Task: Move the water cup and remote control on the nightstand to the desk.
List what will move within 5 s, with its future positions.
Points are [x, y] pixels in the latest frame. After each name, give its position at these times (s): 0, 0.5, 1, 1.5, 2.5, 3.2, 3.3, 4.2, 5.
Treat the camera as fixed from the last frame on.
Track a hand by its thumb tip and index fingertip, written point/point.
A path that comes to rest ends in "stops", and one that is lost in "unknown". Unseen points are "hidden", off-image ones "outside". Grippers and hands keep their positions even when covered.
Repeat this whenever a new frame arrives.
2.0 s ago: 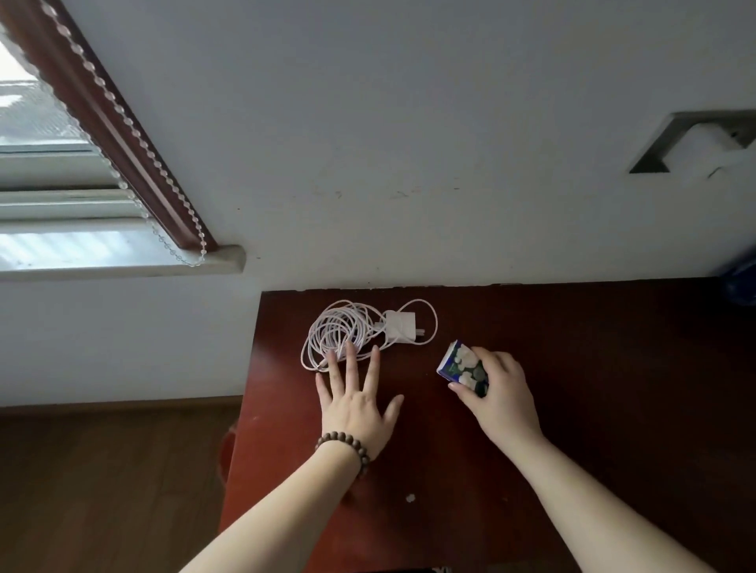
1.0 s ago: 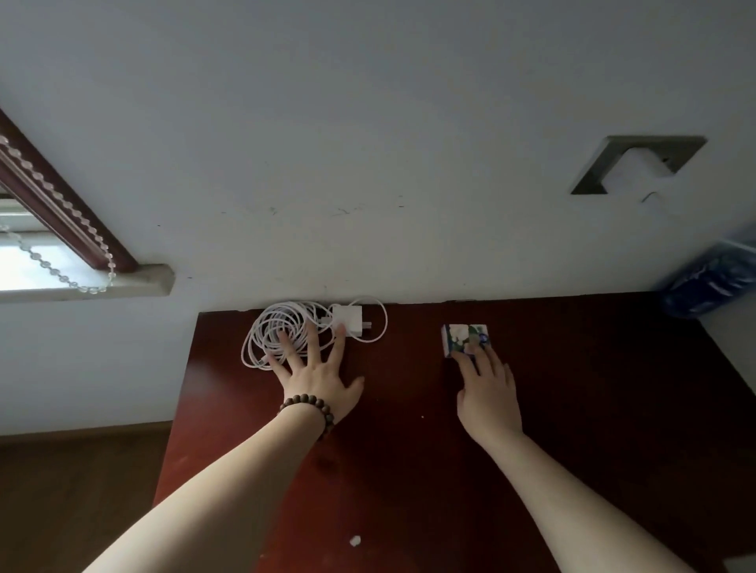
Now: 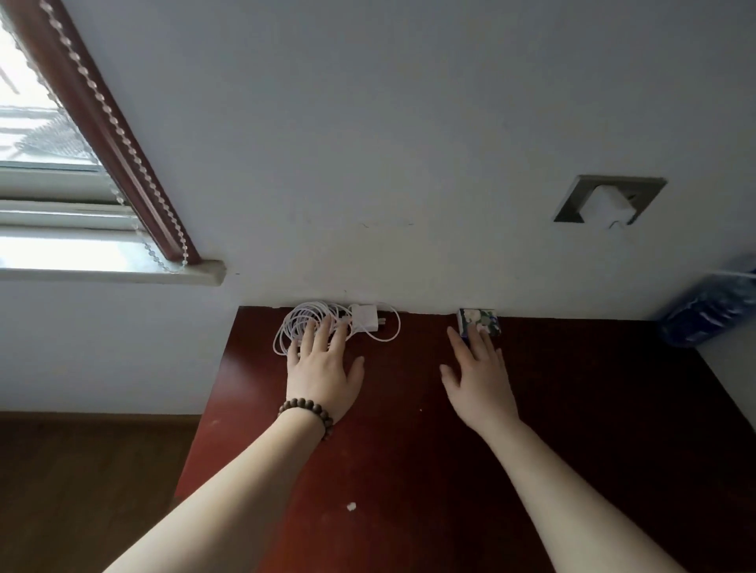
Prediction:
left hand: [360, 354]/[342, 314] [249, 450]/[206, 422] outside unknown
right hand: [444, 361]/[453, 324] [322, 423]/[322, 381] outside outside unknown

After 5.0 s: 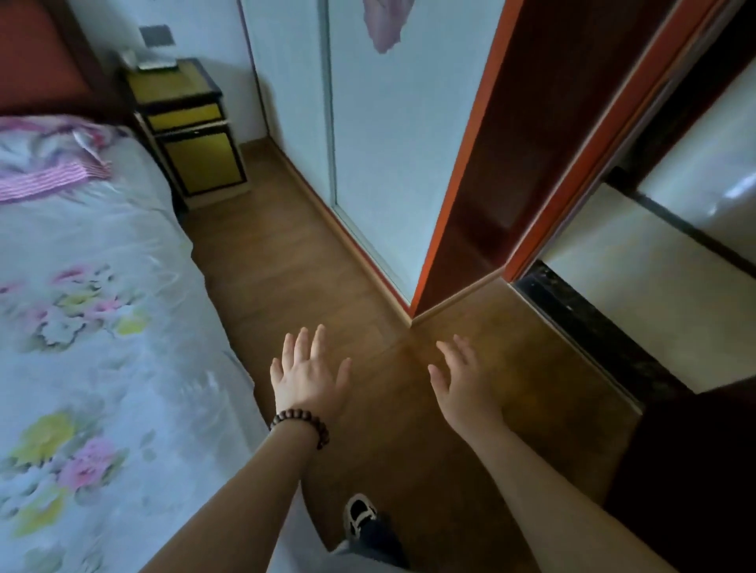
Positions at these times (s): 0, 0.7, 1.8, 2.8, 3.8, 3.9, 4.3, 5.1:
white cup with handle: [129, 58] [129, 58] [129, 58] [129, 58] [128, 53] [126, 45] [98, 14] [64, 50]
pale green oblong case: [156, 64] [156, 64] [156, 64] [156, 64] [153, 48] [150, 40] outside [54, 41]
left hand: [347, 354]/[318, 321] [259, 163]/[230, 153] [131, 37]/[109, 32] [133, 51]/[118, 51] [125, 50]/[129, 55] [122, 43]/[128, 48] [95, 11]/[105, 18] [79, 48]/[87, 55]
right hand: [430, 362]/[439, 339] [320, 154]/[321, 146] [178, 45]/[182, 44] [154, 64]/[153, 55] [153, 52]/[156, 44] [150, 44]/[153, 35] [121, 4]/outside [71, 41]/[38, 37]

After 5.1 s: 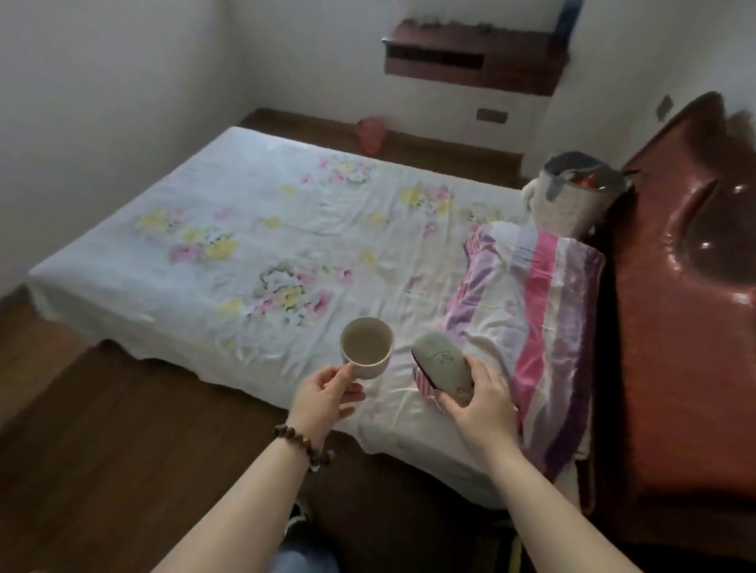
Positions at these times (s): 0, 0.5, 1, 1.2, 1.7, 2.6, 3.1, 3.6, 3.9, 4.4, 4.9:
white cup with handle: [366, 346] [41, 354] outside outside outside outside [7, 85] [90, 53] [138, 32] [204, 20] [272, 10]
pale green oblong case: [445, 366] [143, 333] outside outside outside outside [48, 98] [114, 63] [153, 47] [213, 38] [268, 25]
left hand: [353, 364]/[358, 377] [35, 378]/[52, 389] outside outside outside outside outside [81, 54]/[82, 62] [129, 32]/[130, 40] [197, 19]/[195, 25] [265, 7]/[263, 13]
right hand: [437, 390]/[465, 351] [139, 354]/[159, 311] outside outside outside outside [40, 102]/[59, 96] [107, 67]/[121, 63] [147, 49]/[160, 46] [207, 41]/[218, 38] [263, 27]/[272, 26]

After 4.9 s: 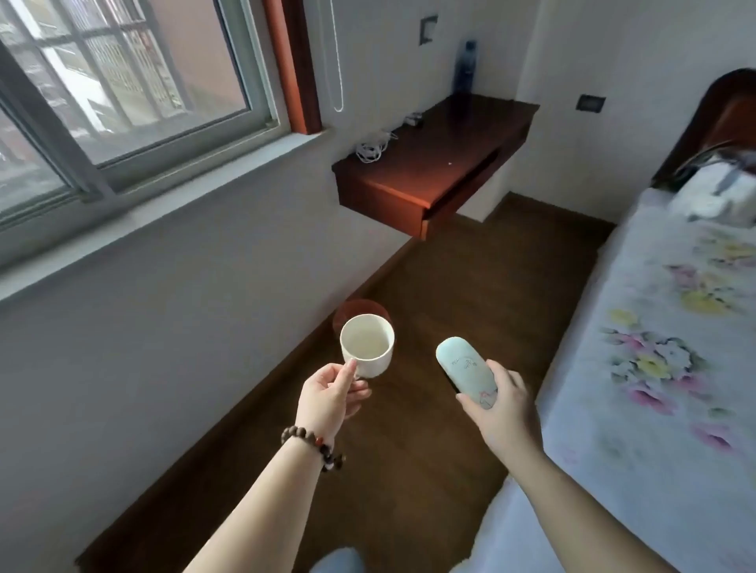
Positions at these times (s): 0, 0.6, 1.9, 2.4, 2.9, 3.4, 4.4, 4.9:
white cup with handle: [367, 343] [452, 200] [521, 94] [496, 94] [488, 97] [488, 94] [453, 89] [446, 90]
pale green oblong case: [469, 372] [501, 221] [566, 106] [525, 91] [507, 94] [504, 94] [490, 84] [489, 82]
left hand: [355, 360]/[359, 377] [441, 206]/[440, 221] [515, 97]/[516, 106] [498, 95]/[490, 107] [488, 99]/[479, 106] [492, 93]/[468, 97] [463, 93]/[441, 85] [457, 93]/[433, 93]
right hand: [457, 393]/[486, 360] [493, 235]/[518, 220] [560, 116]/[573, 107] [523, 99]/[528, 91] [507, 101]/[508, 93] [504, 101]/[503, 96] [493, 101]/[488, 85] [492, 99]/[485, 84]

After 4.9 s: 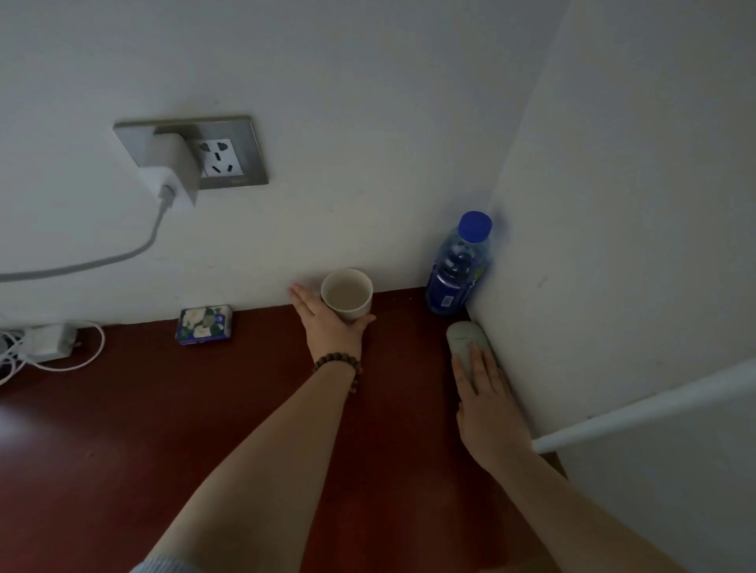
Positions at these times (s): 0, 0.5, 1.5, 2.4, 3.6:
white cup with handle: [347, 294] [340, 295] [336, 296] [331, 300] [331, 300]
pale green oblong case: [472, 354] [473, 353] [475, 367] [471, 365] [465, 406]
left hand: [378, 316]/[295, 287] [371, 314]/[291, 290] [322, 335]/[328, 295] [313, 408]/[289, 359] [325, 430]/[315, 363]
right hand: [459, 396]/[463, 348] [459, 396]/[465, 350] [346, 333]/[356, 285] [480, 404]/[463, 353] [422, 455]/[466, 414]

